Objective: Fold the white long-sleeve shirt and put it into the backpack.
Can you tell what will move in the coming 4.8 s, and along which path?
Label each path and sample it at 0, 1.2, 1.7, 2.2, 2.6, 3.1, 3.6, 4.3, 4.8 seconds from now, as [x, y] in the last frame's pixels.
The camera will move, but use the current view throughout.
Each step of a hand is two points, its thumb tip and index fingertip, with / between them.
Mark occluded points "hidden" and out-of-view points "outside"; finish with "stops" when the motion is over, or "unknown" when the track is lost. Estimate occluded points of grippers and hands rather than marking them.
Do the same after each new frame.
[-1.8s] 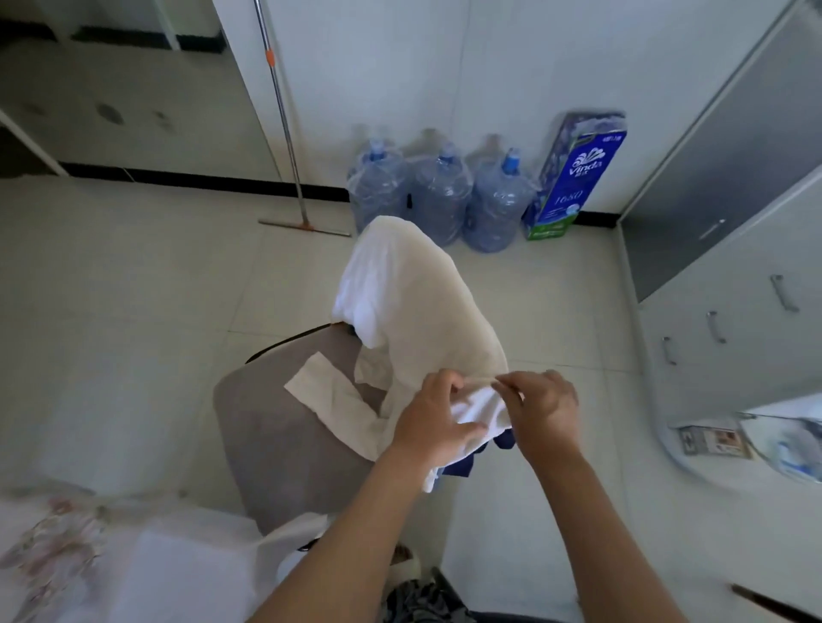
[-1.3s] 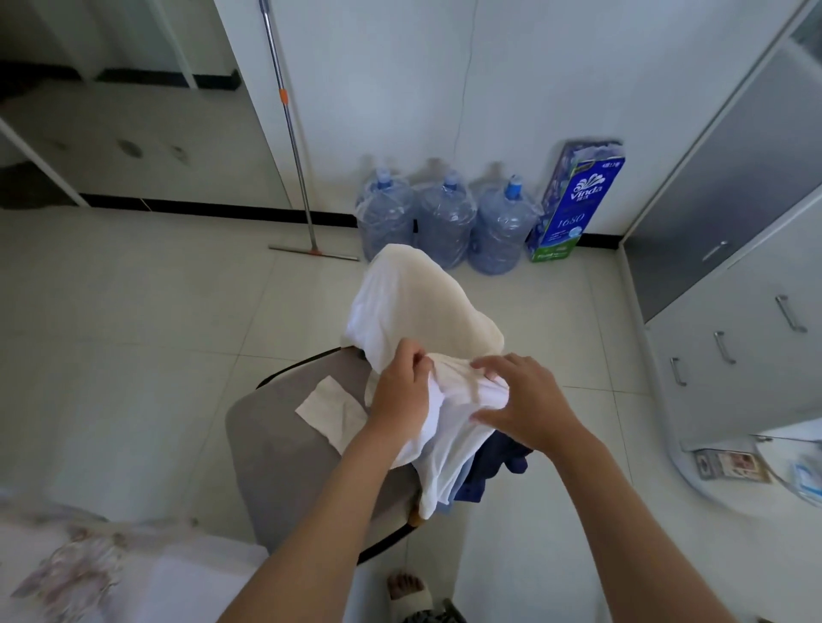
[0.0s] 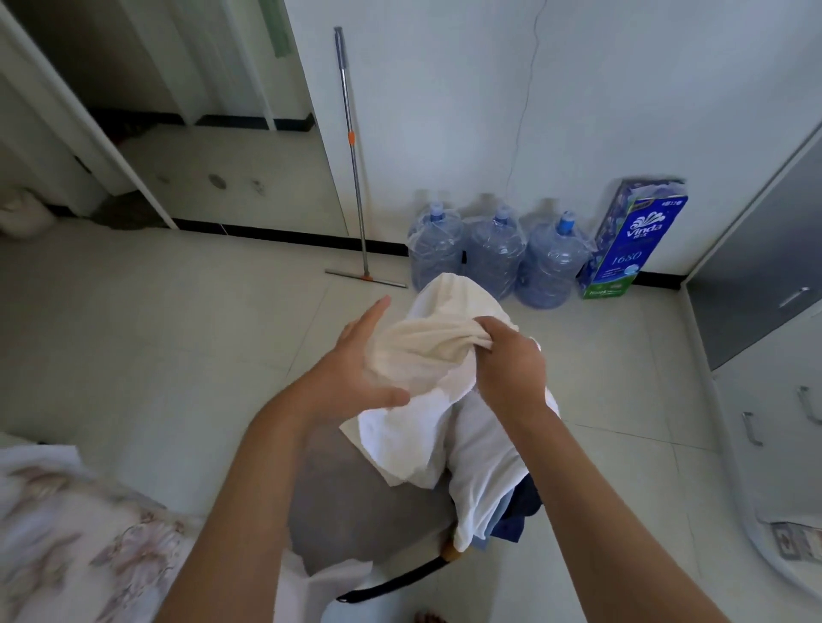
white long-sleeve shirt: [421, 372] outside outside outside outside outside outside outside outside
left hand: [412, 390]/[405, 308] outside outside outside outside outside outside outside outside
right hand: [485, 337]/[470, 329] outside outside outside outside outside outside outside outside

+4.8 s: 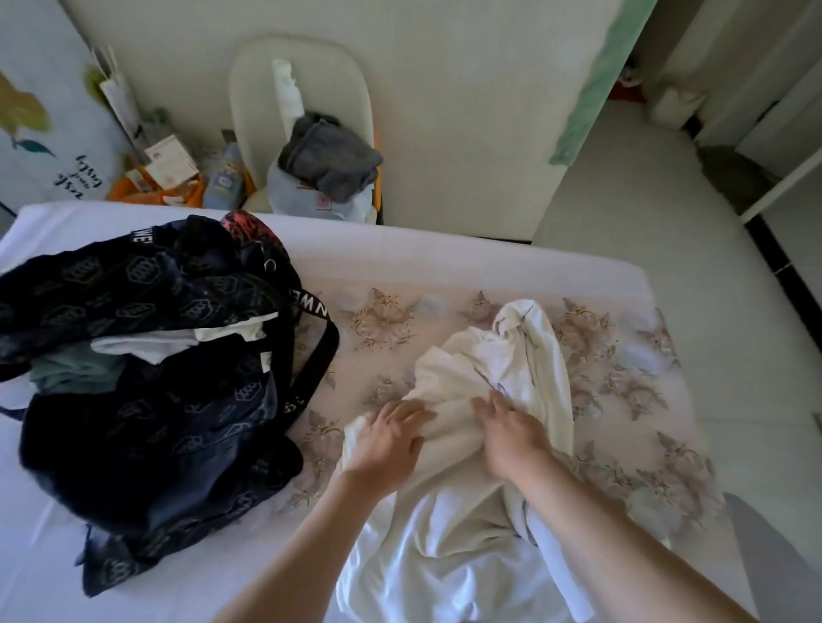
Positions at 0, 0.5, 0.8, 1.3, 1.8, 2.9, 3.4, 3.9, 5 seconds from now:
white long-sleeve shirt: [456, 482] [484, 493] [482, 489] [467, 496] [494, 502] hidden outside [528, 422] [477, 405]
left hand: [416, 439]/[436, 413] [389, 416]/[411, 402] [399, 435]/[402, 441] [368, 417]/[367, 434] [398, 282]/[412, 272] unknown
right hand: [492, 439]/[481, 399] [465, 415]/[439, 393] [501, 421]/[485, 411] [472, 388]/[474, 389] [595, 309]/[576, 305] unknown

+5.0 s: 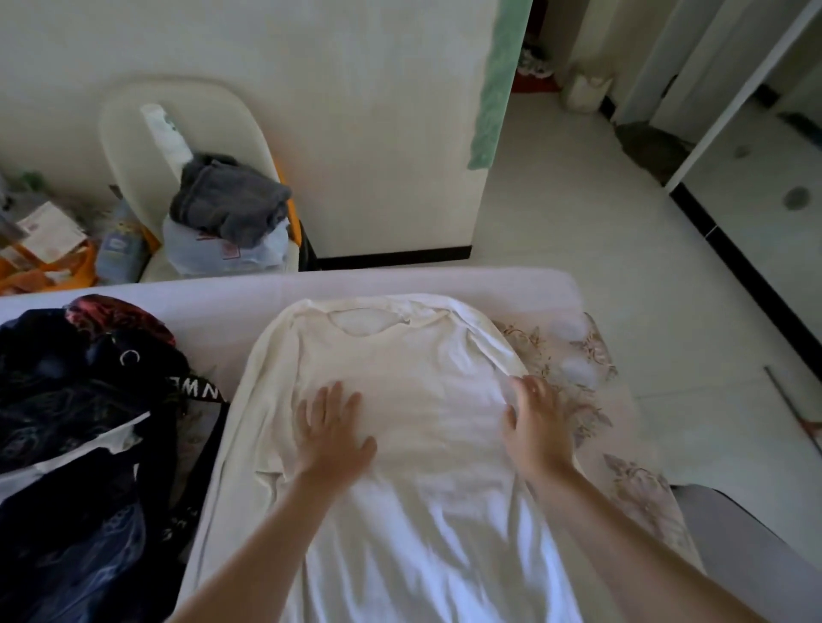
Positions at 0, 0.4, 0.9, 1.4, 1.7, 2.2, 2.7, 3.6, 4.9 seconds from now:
white long-sleeve shirt: [405, 469] [407, 467] [417, 484] [404, 534] [409, 561] [401, 497] [388, 478] [424, 433] [420, 451]
left hand: [372, 441]/[354, 405] [476, 469]/[458, 409] [447, 516]/[442, 465] outside outside outside/[354, 576] [219, 577]/[199, 523] [339, 345]/[326, 311] [222, 536]/[230, 548]
right hand: [507, 414]/[514, 389] [583, 348]/[600, 333] [501, 508]/[493, 459] outside outside [459, 594]/[425, 524] [459, 545]/[452, 498] [529, 353]/[520, 315] [466, 558]/[436, 523]

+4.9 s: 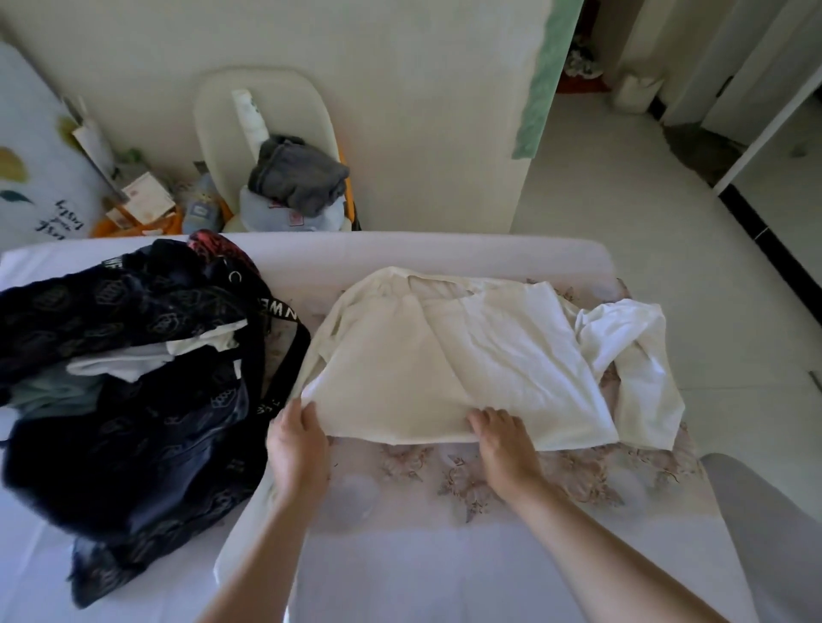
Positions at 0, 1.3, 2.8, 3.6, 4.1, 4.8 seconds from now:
white long-sleeve shirt: [462, 366] [447, 485] [462, 447] [458, 442] [462, 412] [452, 408]
left hand: [304, 410]/[309, 421] [387, 421]/[388, 395] [411, 390]/[402, 372] [357, 374]/[338, 360] [387, 327]/[379, 294] [491, 483]/[492, 438]
right hand: [495, 462]/[472, 431] [485, 409]/[469, 392] [511, 384]/[507, 359] [557, 381]/[560, 364] [542, 351]/[542, 310] [593, 450]/[605, 420]

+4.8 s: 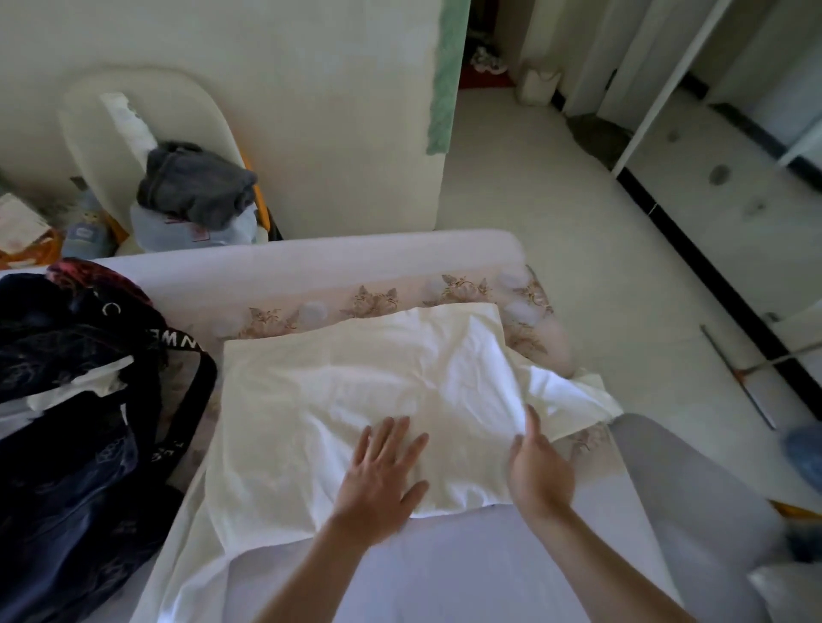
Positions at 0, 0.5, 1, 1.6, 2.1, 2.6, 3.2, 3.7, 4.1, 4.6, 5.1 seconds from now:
white long-sleeve shirt: [379, 417] [410, 434] [431, 461] [415, 485] [362, 493] [364, 490] [410, 471] [448, 456] [455, 443] [445, 443] [441, 449]
left hand: [422, 488]/[421, 442] [391, 564]/[392, 490] [333, 590]/[339, 561] [143, 584]/[143, 585] [97, 593]/[89, 585] [229, 475]/[256, 443] [309, 545]/[320, 537] [340, 508]/[339, 504] [290, 444]/[295, 434] [322, 540]/[324, 524] [296, 567]/[293, 564]
right hand: [517, 438]/[526, 407] [473, 526]/[442, 462] [463, 568]/[468, 566] [297, 588]/[278, 524] [242, 589]/[257, 523] [350, 458]/[342, 464] [352, 497]/[344, 499] [473, 451]/[449, 410] [416, 430]/[417, 423] [384, 524]/[379, 491] [265, 450]/[262, 432]

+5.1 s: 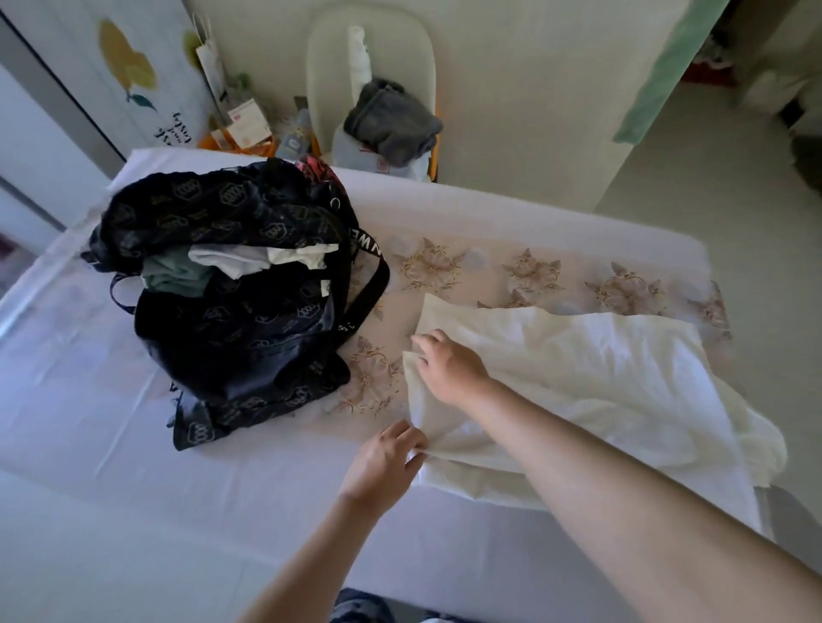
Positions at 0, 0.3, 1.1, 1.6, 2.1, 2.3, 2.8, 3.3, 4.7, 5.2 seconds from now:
white long-sleeve shirt: [578, 411] [557, 402] [566, 410] [567, 416] [574, 416] [571, 415] [564, 413] [566, 414] [506, 431] [543, 422]
left hand: [421, 454]/[420, 450] [376, 431]/[374, 443] [456, 379]/[457, 368] [476, 389]/[475, 364] [461, 432]/[486, 411] [478, 429]/[474, 435] [536, 420]/[541, 366] [496, 501]/[512, 426] [544, 458]/[558, 449] [757, 470]/[779, 463]
right hand: [420, 354]/[416, 341] [416, 328]/[418, 328] [580, 442]/[590, 441] [605, 413]/[606, 365] [634, 433]/[630, 437] [620, 432]/[620, 439] [676, 421]/[709, 402] [662, 470]/[656, 431] [622, 510]/[611, 483] [787, 508]/[778, 506]

